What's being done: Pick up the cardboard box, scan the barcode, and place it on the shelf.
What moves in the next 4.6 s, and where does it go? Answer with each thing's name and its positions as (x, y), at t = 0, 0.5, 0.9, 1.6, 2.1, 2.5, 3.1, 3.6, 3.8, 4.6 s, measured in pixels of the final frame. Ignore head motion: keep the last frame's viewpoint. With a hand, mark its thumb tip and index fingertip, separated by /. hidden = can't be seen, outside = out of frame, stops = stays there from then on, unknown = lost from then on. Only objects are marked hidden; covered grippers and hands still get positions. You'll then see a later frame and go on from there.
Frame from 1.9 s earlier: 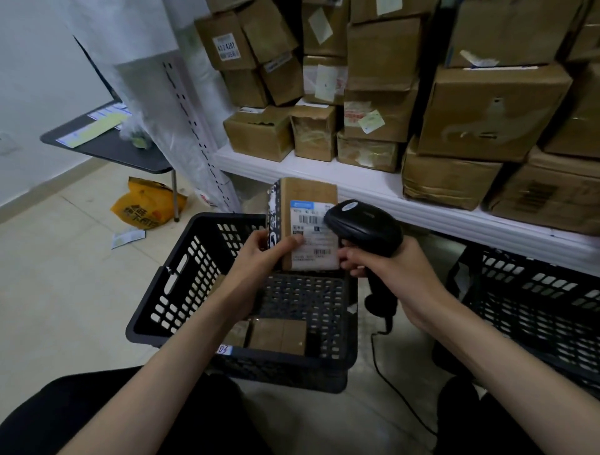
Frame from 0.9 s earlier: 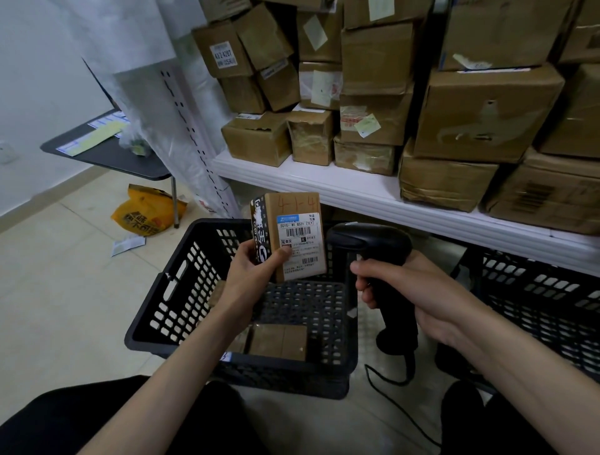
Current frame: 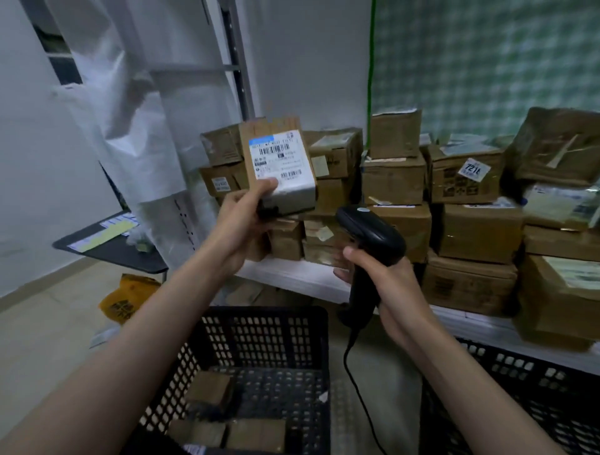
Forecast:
black barcode scanner: (371, 246) (369, 245) (341, 291) (295, 346) (291, 342) (311, 328) (328, 334) (326, 326) (317, 339) (334, 338)
cardboard box with black printed sides: (277, 166) (294, 122) (288, 126) stops
flat taped cardboard box: (256, 435) (256, 435) (256, 435) (256, 435) (257, 439) (256, 355) (271, 328) (268, 314) (260, 313) (266, 306)
left hand: (280, 183)/(267, 187) (282, 94)/(269, 122) (233, 158)/(232, 179) (255, 425)/(253, 408) (259, 444)/(257, 423) (235, 366)/(250, 329) (248, 353)/(258, 315) (262, 330)/(259, 322) (258, 328)/(250, 318) (267, 321)/(250, 304)
right hand: (346, 251)/(350, 234) (345, 250)/(348, 241) (322, 304)/(322, 299) (284, 363)/(288, 364) (279, 358)/(282, 362) (291, 331)/(296, 333) (305, 351)/(309, 337) (310, 340)/(314, 331) (303, 353)/(307, 351) (319, 354)/(322, 358)

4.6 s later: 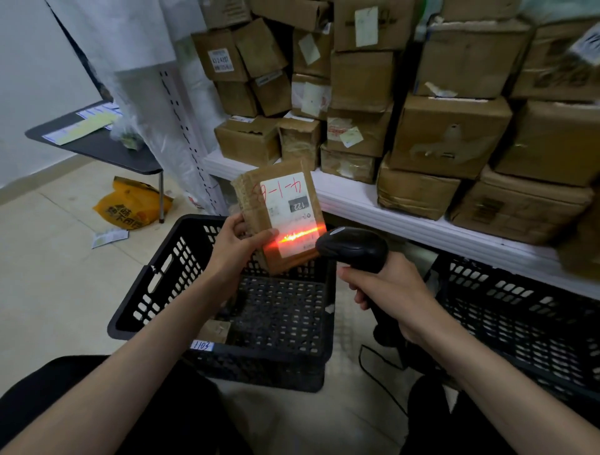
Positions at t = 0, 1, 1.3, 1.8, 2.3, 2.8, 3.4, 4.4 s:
black barcode scanner: (358, 255) outside outside outside (285, 242) (256, 289) (262, 297) (331, 252)
flat taped cardboard box: (280, 215) outside outside outside stops
cardboard box with white 032 label: (215, 332) (215, 332) (215, 332) (215, 332) (215, 332) (207, 343) (216, 345) (256, 255)
left hand: (280, 232)/(258, 214) outside outside outside/(519, 12) (214, 256)/(204, 268) (207, 326)/(196, 316) (216, 322)/(213, 330) (232, 255)/(226, 251)
right hand: (340, 270)/(343, 275) outside outside outside (273, 259)/(275, 256) (249, 305)/(252, 304) (253, 311)/(255, 310) (309, 266)/(315, 262)

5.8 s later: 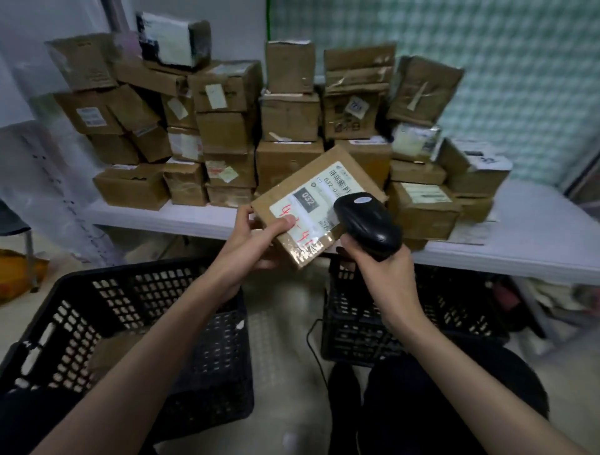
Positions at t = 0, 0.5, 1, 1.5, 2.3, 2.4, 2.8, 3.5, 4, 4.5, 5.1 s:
black barcode scanner: (369, 227) (595, 154) (565, 111) (437, 155) (147, 298) (144, 309) (142, 330) (178, 247) (245, 244) (252, 237) (242, 261)
cardboard box with white 032 label: (317, 204) (501, 135) (480, 122) (476, 126) stops
small cardboard box with white label: (114, 352) hidden hidden hidden (118, 352) (119, 352) (130, 363) (131, 281) (203, 277) (217, 276) (187, 264)
left hand: (290, 217)/(271, 206) (507, 180)/(459, 140) (495, 150)/(469, 135) (369, 197)/(356, 183) (105, 340)/(93, 340) (105, 346)/(92, 347) (116, 339)/(96, 345) (119, 308)/(96, 265) (185, 290)/(170, 283) (208, 293)/(200, 288) (182, 276)/(173, 272)
right hand: (341, 238)/(352, 229) (551, 151)/(549, 154) (531, 110)/(534, 112) (415, 174)/(421, 164) (137, 314)/(147, 312) (132, 324)/(144, 320) (125, 342)/(135, 345) (157, 262)/(159, 259) (225, 262)/(226, 253) (236, 257)/(238, 243) (251, 275)/(246, 262)

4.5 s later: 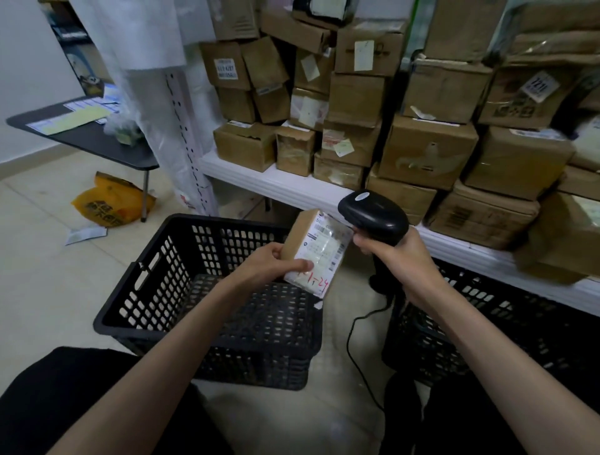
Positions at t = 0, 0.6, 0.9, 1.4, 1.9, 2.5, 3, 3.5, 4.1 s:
black barcode scanner: (376, 221) (362, 246) (360, 244) (377, 200) outside outside outside outside outside
small cardboard box with white label: (317, 251) (290, 232) (290, 231) (311, 176) outside outside outside outside hidden
left hand: (315, 269)/(301, 259) (290, 244)/(278, 237) (289, 243)/(277, 236) (311, 186)/(286, 178) outside outside (485, 127)/(451, 85) outside outside
right hand: (354, 239)/(357, 225) (369, 264)/(368, 248) (364, 262)/(363, 245) (360, 225)/(363, 204) outside outside (574, 138)/(590, 121) outside outside

